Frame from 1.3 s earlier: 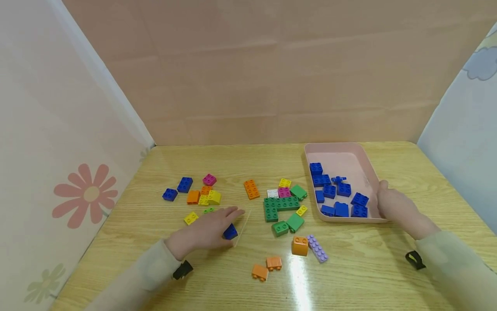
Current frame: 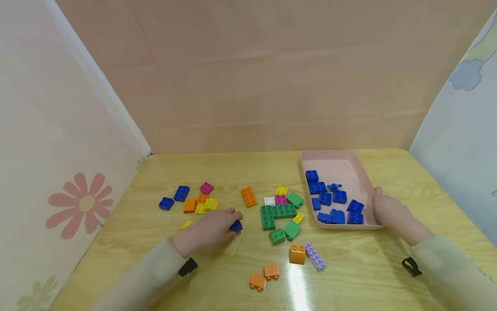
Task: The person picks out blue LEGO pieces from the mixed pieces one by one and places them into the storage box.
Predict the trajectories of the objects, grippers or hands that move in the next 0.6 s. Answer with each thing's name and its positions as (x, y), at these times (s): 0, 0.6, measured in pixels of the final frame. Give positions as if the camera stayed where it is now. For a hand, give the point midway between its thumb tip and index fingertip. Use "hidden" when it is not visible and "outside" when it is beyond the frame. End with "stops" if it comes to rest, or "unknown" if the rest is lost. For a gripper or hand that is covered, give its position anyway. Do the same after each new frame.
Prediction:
small square blue brick: (235, 226) (292, 182)
left hand: (244, 229) (301, 186)

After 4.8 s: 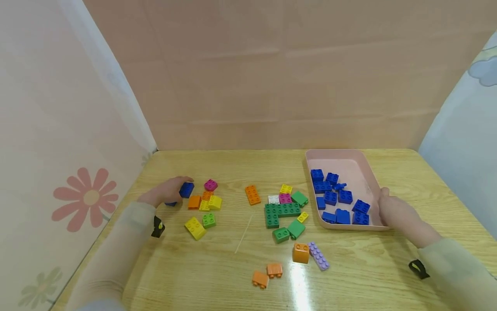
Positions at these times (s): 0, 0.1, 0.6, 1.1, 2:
rectangular blue brick: hidden (186, 190) (187, 190) (187, 189) (275, 166)

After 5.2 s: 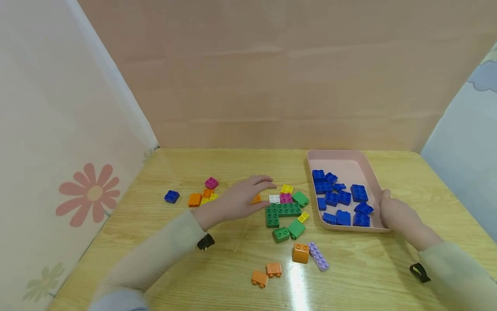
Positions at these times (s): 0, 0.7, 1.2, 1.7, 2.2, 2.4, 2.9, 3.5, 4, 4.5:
small square blue brick: (172, 197) (172, 197) (172, 197) (173, 196) (174, 195) (175, 195) (176, 194) (192, 181) (237, 172) (289, 160)
left hand: (278, 198) (198, 177) (173, 191) (176, 194) (176, 196) (177, 197) (177, 196) (197, 182) (244, 174) (295, 163)

